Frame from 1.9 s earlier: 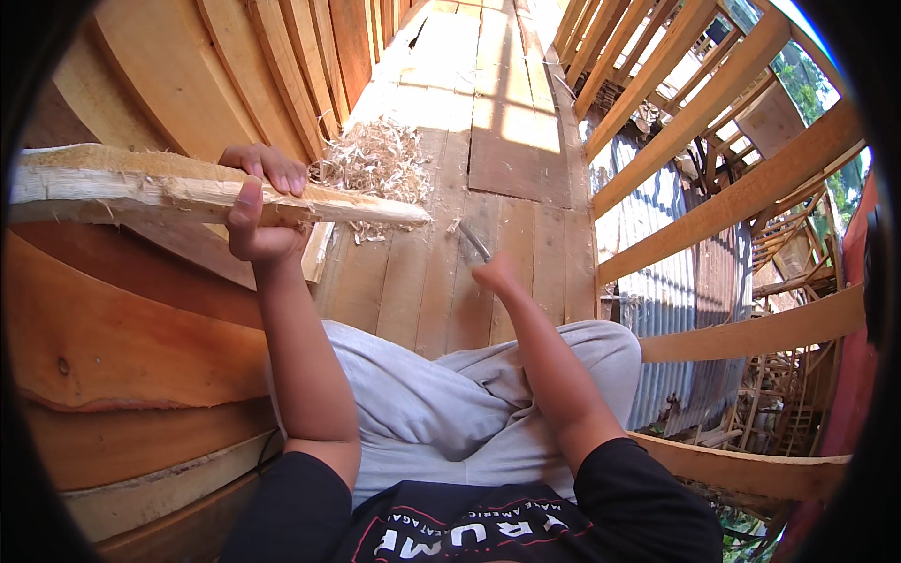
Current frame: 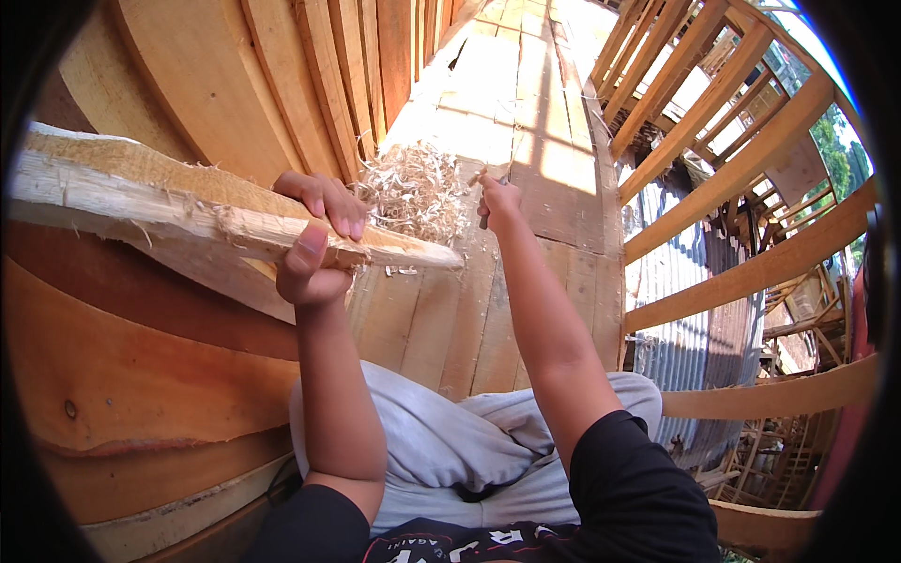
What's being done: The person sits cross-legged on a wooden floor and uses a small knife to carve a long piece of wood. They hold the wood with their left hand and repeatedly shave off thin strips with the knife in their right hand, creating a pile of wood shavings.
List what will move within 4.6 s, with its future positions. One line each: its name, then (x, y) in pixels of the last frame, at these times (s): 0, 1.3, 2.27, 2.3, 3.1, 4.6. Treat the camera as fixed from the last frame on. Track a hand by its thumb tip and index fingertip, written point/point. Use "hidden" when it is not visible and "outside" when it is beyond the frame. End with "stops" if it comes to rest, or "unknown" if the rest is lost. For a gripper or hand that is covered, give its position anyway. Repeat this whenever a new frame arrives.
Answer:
long tapered wooden stick: (268, 229) (280, 218) (383, 185) (383, 182) (377, 190) (406, 210)
small knife: (483, 180) (474, 148) (511, 249) (503, 250) (463, 240) (484, 263)
left hand: (313, 234)/(317, 208) (327, 227)/(332, 205) (458, 223)/(429, 181) (456, 222)/(424, 175) (400, 189)/(409, 172) (448, 227)/(447, 191)
right hand: (482, 182)/(482, 186) (467, 170)/(468, 170) (515, 285)/(518, 282) (512, 283)/(515, 279) (481, 274)/(477, 298) (493, 282)/(490, 301)

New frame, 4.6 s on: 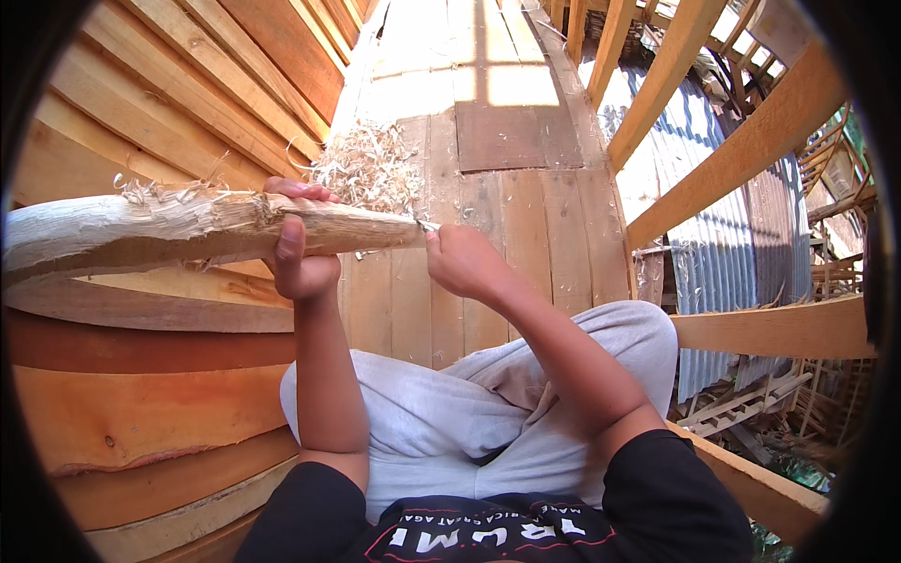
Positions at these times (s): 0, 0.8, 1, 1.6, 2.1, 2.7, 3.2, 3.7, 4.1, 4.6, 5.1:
long tapered wooden stick: (253, 227) (249, 228) (248, 221) (240, 223) (227, 225) (259, 210) (244, 220) (249, 214) (245, 212) (229, 224) (237, 219)
small knife: (421, 222) (402, 224) (444, 221) (394, 201) (393, 222) (439, 211) (404, 217) (456, 227) (456, 222) (408, 223) (441, 215)
left hand: (290, 224)/(297, 188) (278, 230)/(285, 192) (269, 222)/(279, 190) (257, 205)/(265, 184) (248, 205)/(256, 191) (302, 207)/(301, 182) (284, 212)/(286, 189) (289, 207)/(284, 184) (269, 207)/(280, 185) (246, 209)/(255, 194) (256, 207)/(264, 191)
right hand: (434, 239)/(445, 257) (427, 236)/(439, 255) (452, 235)/(462, 253) (420, 230)/(434, 252) (411, 237)/(427, 253) (449, 232)/(460, 249) (426, 232)/(439, 251) (457, 238)/(470, 254) (472, 241)/(482, 260) (429, 238)/(444, 255) (453, 237)/(465, 252)

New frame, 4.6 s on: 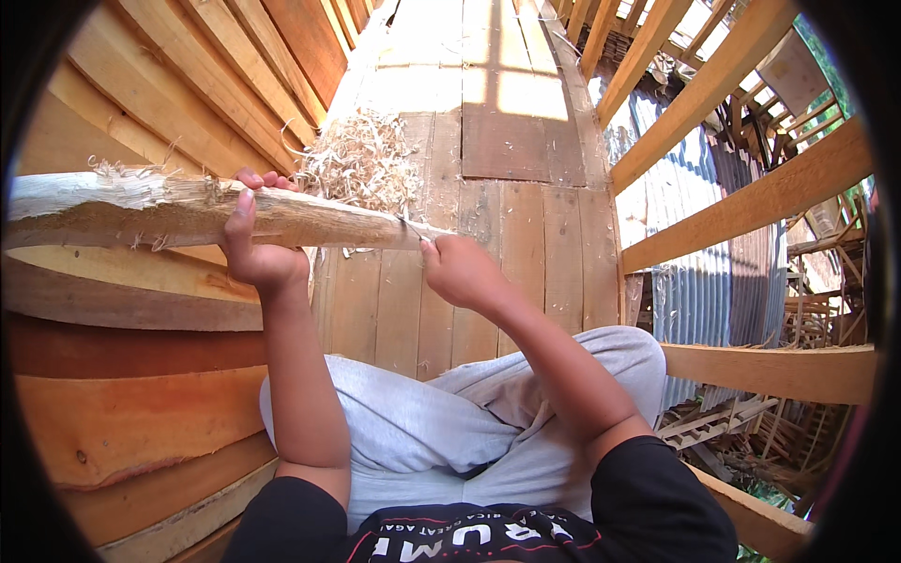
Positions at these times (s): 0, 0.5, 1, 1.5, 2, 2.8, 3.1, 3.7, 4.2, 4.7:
long tapered wooden stick: (218, 213) (229, 208) (227, 204) (238, 207) (228, 206) (206, 258) (198, 256) (232, 243) (216, 249) (224, 242)
small knife: (408, 225) (442, 220) (441, 232) (450, 236) (446, 225) (368, 246) (384, 244) (409, 242) (396, 240) (398, 237)
left hand: (240, 197)/(252, 179) (253, 196)/(262, 177) (256, 194)/(257, 173) (270, 209)/(275, 175) (250, 208)/(224, 164) (187, 241)/(180, 225) (212, 247)/(200, 217) (205, 215)/(196, 214) (191, 217)/(189, 220) (198, 209)/(199, 212)
right hand: (430, 244)/(442, 262) (452, 244)/(461, 261) (453, 243)/(464, 260) (456, 251)/(470, 267) (463, 237)/(477, 251) (397, 261)/(409, 279) (402, 260)/(412, 274) (414, 257)/(421, 272) (410, 253)/(421, 268) (413, 250)/(421, 263)

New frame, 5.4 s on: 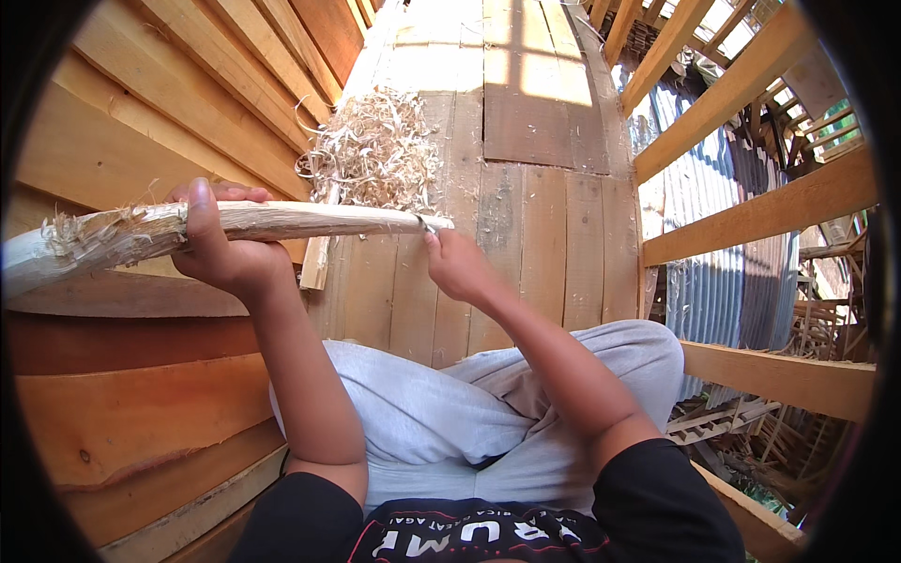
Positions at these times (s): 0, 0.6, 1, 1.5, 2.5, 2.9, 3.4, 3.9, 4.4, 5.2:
long tapered wooden stick: (229, 221) (231, 228) (239, 220) (240, 221) (246, 216) (217, 218) (210, 230) (216, 226) (211, 228) (188, 261)
small knife: (424, 224) (409, 223) (419, 200) (430, 219) (442, 221) (456, 230) (461, 241) (465, 247) (469, 253) (499, 236)
left hand: (205, 182)/(209, 187) (203, 195)/(209, 197) (201, 191)/(205, 191) (203, 191)/(213, 195) (216, 179)/(213, 186) (234, 181)/(220, 184) (229, 188)/(210, 191) (245, 187)/(225, 185) (236, 187)/(217, 187) (146, 237)/(147, 233)
right hand: (443, 239)/(450, 256) (431, 240)/(442, 257) (439, 238)/(449, 256) (443, 237)/(453, 257) (456, 239)/(470, 265) (463, 248)/(480, 274) (473, 259)/(490, 282) (483, 274)/(492, 287) (492, 284)/(497, 294) (531, 247)/(532, 237)

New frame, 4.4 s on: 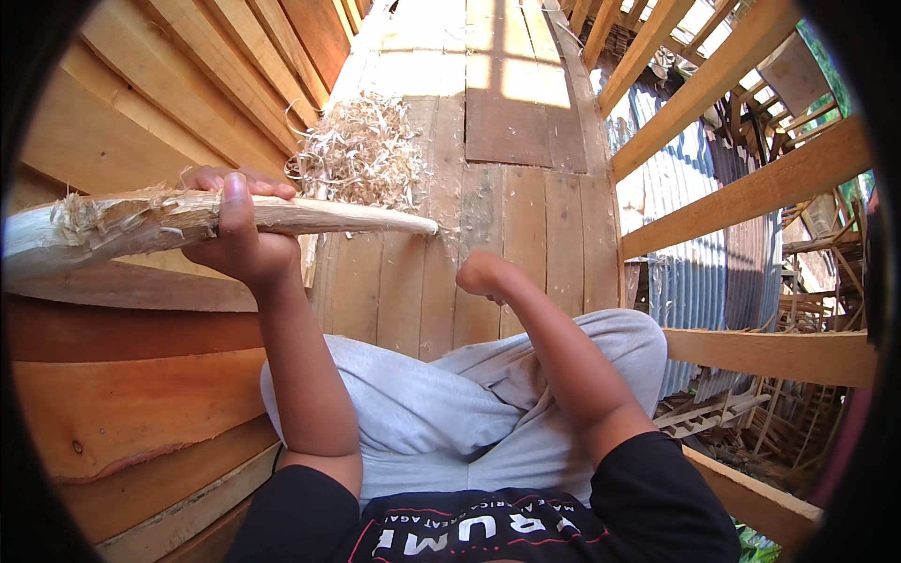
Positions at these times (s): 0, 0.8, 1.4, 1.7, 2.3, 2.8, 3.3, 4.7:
long tapered wooden stick: (210, 215) (185, 249) (166, 265) (163, 268) (165, 267) (163, 278) (166, 273) (177, 271)
small knife: (450, 249) (479, 233) (485, 265) (499, 245) (491, 207) (459, 279) (482, 226) (491, 257)
left hand: (235, 177)/(216, 178) (146, 225)/(146, 223) (129, 238)/(136, 238) (128, 241)/(127, 243) (129, 242)/(135, 246) (117, 258)/(115, 252) (126, 255)/(124, 249) (148, 237)/(139, 227)
right hand: (474, 278)/(479, 288) (510, 242)/(511, 233) (518, 251)/(512, 236) (525, 246)/(518, 231) (514, 228)/(514, 212) (487, 256)/(481, 245) (507, 235)/(502, 218) (526, 232)/(513, 224)

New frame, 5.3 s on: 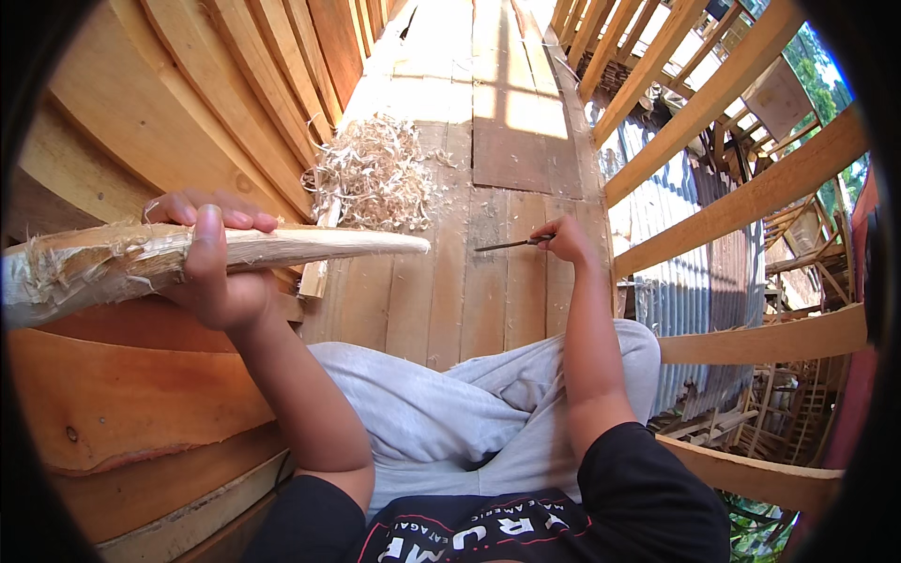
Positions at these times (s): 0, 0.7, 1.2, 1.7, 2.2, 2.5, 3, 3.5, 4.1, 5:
long tapered wooden stick: (232, 251) (236, 249) (242, 247) (245, 243) (252, 240) (244, 246) (234, 245) (190, 239) (188, 229) (225, 180)
small knife: (512, 243) (492, 243) (513, 225) (523, 230) (538, 242) (479, 256) (474, 230) (446, 245) (475, 178) (477, 194)
left hand: (203, 211)/(193, 203) (209, 210)/(197, 202) (217, 207)/(203, 201) (219, 205)/(204, 200) (219, 206)/(204, 200) (214, 208)/(198, 202) (209, 208)/(195, 203) (219, 200)/(198, 203) (208, 193)/(192, 194) (288, 164)/(265, 159)
right hand: (543, 246)/(536, 237) (521, 241)/(514, 232) (499, 245)/(516, 243) (496, 255)/(516, 241) (507, 267)/(517, 256) (477, 263)/(483, 258) (468, 245)/(475, 228) (446, 253)/(451, 244) (458, 198)/(463, 190) (480, 214)/(482, 212)

